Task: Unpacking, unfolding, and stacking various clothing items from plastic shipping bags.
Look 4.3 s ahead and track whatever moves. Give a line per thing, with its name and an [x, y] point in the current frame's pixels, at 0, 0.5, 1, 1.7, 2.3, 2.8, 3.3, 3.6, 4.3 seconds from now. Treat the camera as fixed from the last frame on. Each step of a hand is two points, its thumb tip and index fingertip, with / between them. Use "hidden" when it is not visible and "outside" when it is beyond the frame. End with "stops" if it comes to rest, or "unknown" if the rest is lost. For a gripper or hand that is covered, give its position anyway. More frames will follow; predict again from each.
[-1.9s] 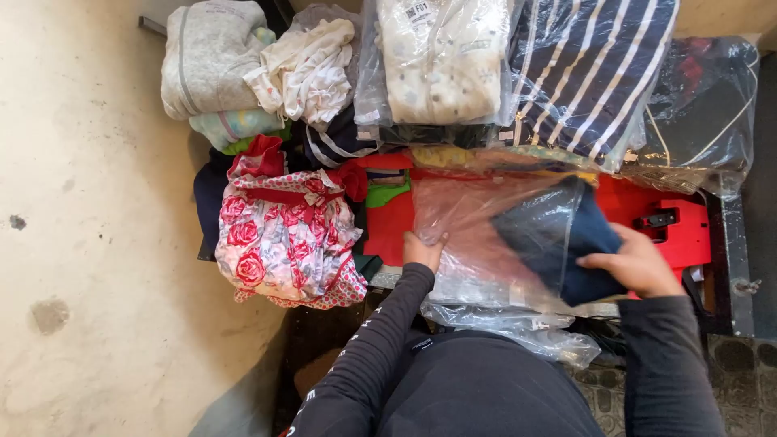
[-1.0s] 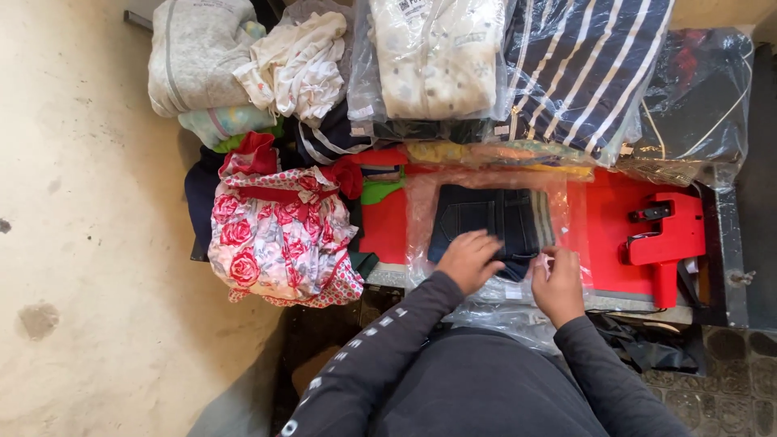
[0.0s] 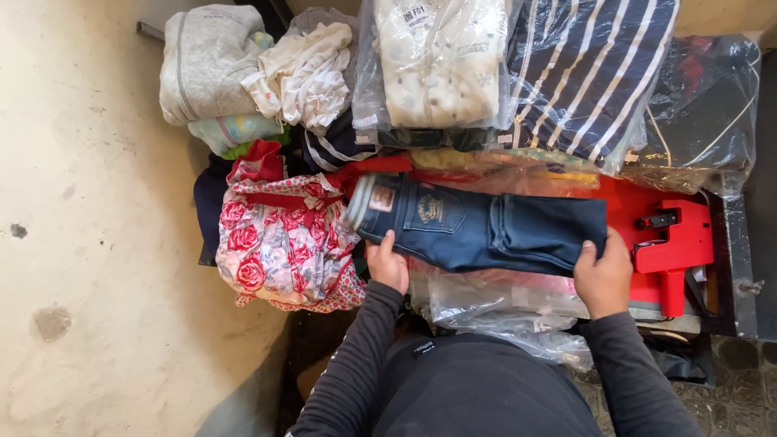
blue denim jeans: [480, 226] [477, 230] [504, 243] [482, 224] [481, 249] [504, 214] [508, 244] [530, 213] [502, 245]
left hand: [390, 229]/[375, 219] [413, 232]/[398, 232] [391, 252]/[392, 226] [438, 212]/[412, 221] [458, 254]/[464, 229] [416, 210]/[422, 189] [459, 223]/[451, 212] [437, 199]/[434, 174] [467, 255]/[453, 223]
right hand: [586, 245]/[599, 228] [516, 249]/[515, 236] [639, 257]/[644, 231] [470, 253]/[457, 238] [473, 201]/[486, 179] [591, 204]/[594, 174] [543, 239]/[559, 240] [647, 223]/[676, 206] [513, 261]/[533, 253]

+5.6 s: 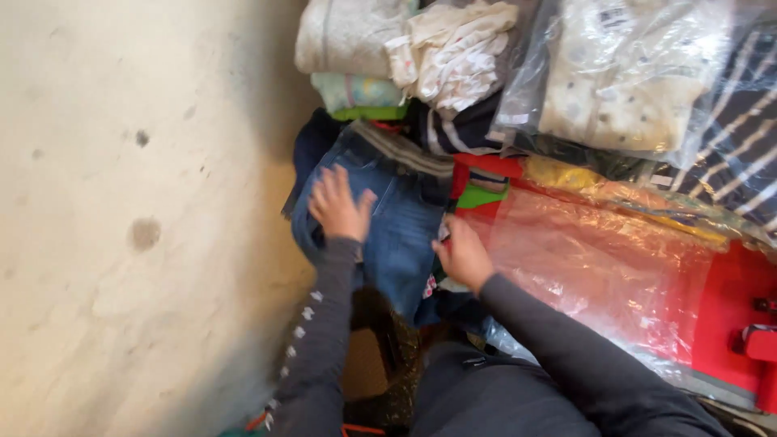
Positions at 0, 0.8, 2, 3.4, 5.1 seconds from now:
blue denim jeans: [382, 218] [364, 208] stops
black jacket with white piping: outside outside outside [627, 320] [739, 303]
clear plastic bag: outside outside outside [638, 320] [584, 289]
left hand: [373, 193]/[341, 167] [513, 286]/[504, 249] [553, 284]/[556, 250] [574, 271]/[545, 270] [543, 245]/[507, 226]
right hand: [433, 243]/[444, 219] [625, 286]/[643, 267] [653, 322]/[653, 310] [770, 323]/outside [765, 386]/outside

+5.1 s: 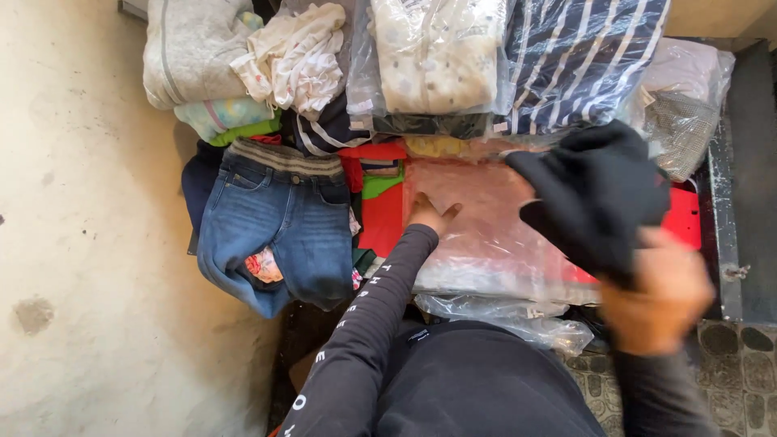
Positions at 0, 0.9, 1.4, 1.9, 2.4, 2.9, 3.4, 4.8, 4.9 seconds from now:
black jacket with white piping: [595, 200] [503, 209] [487, 207] [485, 215] [487, 218] [487, 217] [483, 221] [466, 245] [464, 244]
clear plastic bag: [492, 231] [531, 223] stops
left hand: [454, 204]/[422, 197] [446, 207]/[440, 210] [479, 223]/[465, 222] [483, 245]/[462, 239] [473, 245]/[460, 235] [470, 243]/[469, 240] [469, 245]/[469, 241] [374, 223]/[382, 230] [385, 212]/[384, 209]
right hand: [614, 259]/[626, 242] [567, 240]/[562, 226] [478, 257]/[489, 244] [488, 256]/[479, 251] [481, 251]/[475, 235] [481, 251]/[481, 234] [471, 257]/[481, 244] [584, 255]/[565, 258] [601, 226]/[597, 216]

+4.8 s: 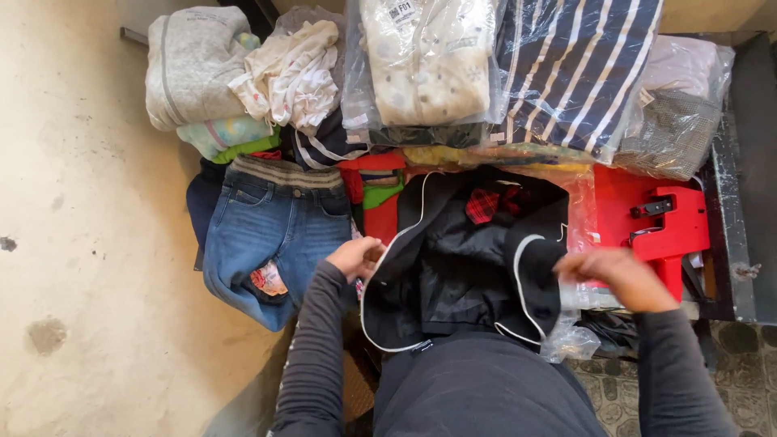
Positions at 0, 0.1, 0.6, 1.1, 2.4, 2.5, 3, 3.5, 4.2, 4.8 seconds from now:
black jacket with white piping: [467, 257] [466, 256] [484, 245] [366, 251] [288, 232] [290, 232] [297, 240] stops
gray checked pants: [674, 131] [674, 131] [674, 131] [674, 131] [674, 131] [674, 131] [674, 131] [674, 131] [595, 212] [517, 219]
white leggings: [684, 66] [684, 66] [684, 66] [684, 66] [684, 66] [684, 66] [684, 66] [684, 66] [600, 180] [460, 210]
clear plastic bag: [677, 106] [677, 106] [677, 106] [677, 106] [677, 106] [677, 106] [677, 106] [677, 106] [598, 211] [493, 235]
left hand: [375, 238]/[383, 244] [385, 227]/[385, 223] [424, 214]/[419, 201] [269, 221]/[264, 196] [340, 267]/[330, 235] [302, 260]/[303, 234] [344, 249]/[341, 236] [431, 255]/[425, 240] [498, 247]/[504, 244] [453, 254]/[430, 226]
right hand: [586, 267]/[567, 270] [603, 236]/[599, 226] [553, 219]/[568, 205] [436, 237]/[426, 222] [343, 241]/[337, 236] [344, 250]/[340, 242] [393, 271]/[376, 248] [610, 162]/[624, 137] [618, 242]/[615, 233] [527, 243]/[538, 223]

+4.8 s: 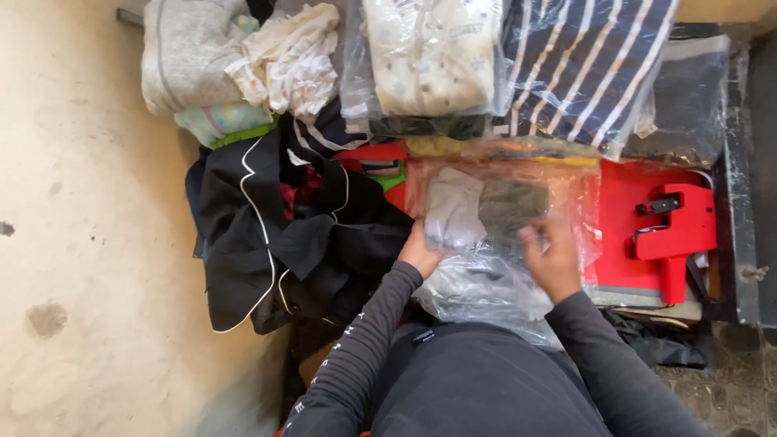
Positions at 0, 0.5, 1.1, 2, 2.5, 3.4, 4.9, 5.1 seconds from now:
gray checked pants: [514, 215] [511, 216] [511, 224] [543, 219] [552, 218] stops
white leggings: [453, 209] [432, 223] [432, 223] [432, 223] [432, 223] [469, 258] [379, 245] [243, 282]
clear plastic bag: [488, 231] [486, 235] [484, 244] [486, 254] [473, 256] [475, 274] [407, 291] [407, 291]
left hand: [447, 248]/[426, 218] [462, 249]/[459, 246] [468, 223]/[460, 212] [449, 229]/[447, 220] [450, 226]/[453, 218] [451, 217]/[441, 204] [390, 248]/[385, 208] [275, 260]/[267, 213]
right hand: [522, 240]/[535, 220] [498, 266]/[490, 254] [507, 279]/[501, 259] [564, 243]/[581, 232] [473, 263]/[470, 255] [500, 279]/[499, 284] [470, 199]/[477, 205] [387, 224]/[382, 222]

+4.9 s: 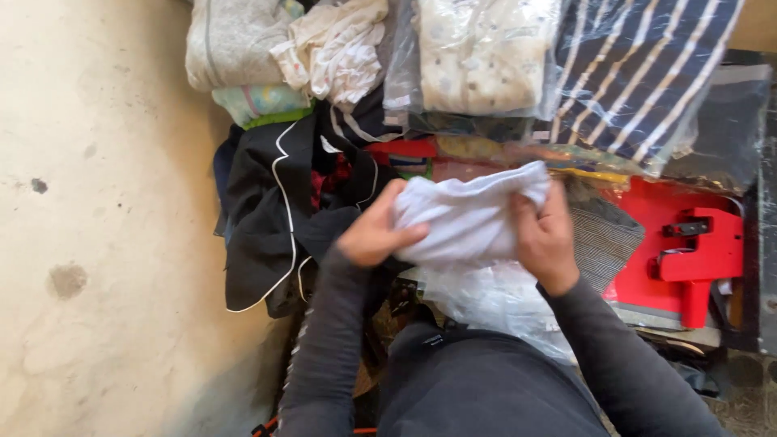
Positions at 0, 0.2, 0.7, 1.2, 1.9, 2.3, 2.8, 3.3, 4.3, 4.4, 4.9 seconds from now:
gray checked pants: [597, 233] [597, 233] [597, 233] [566, 221] [535, 220] [493, 188] [302, 207] [320, 206] [315, 207] [313, 201] [297, 182]
white leggings: [467, 218] [333, 243] [297, 221] [306, 220] [306, 220] [306, 220] [306, 220] [306, 220] hidden hidden hidden
clear plastic bag: [492, 285] [492, 285] [492, 285] [500, 258] [526, 220] stops
left hand: [431, 234]/[426, 194] [320, 235]/[314, 187] [317, 191]/[294, 169] [475, 240]/[473, 230] [526, 230]/[505, 189] [419, 200]/[411, 173] [243, 150]/[200, 137] [399, 254]/[391, 228] [307, 168]/[258, 145] [273, 155]/[240, 151] [265, 146]/[227, 129]
right hand: [514, 193]/[519, 200] [429, 210]/[422, 208] [340, 224]/[339, 205] [544, 224]/[556, 203] [537, 223]/[540, 200] [549, 188]/[546, 155] [341, 182]/[356, 153] [427, 237]/[433, 209] [358, 255]/[378, 252] [356, 209]/[378, 200] [313, 182]/[315, 158]

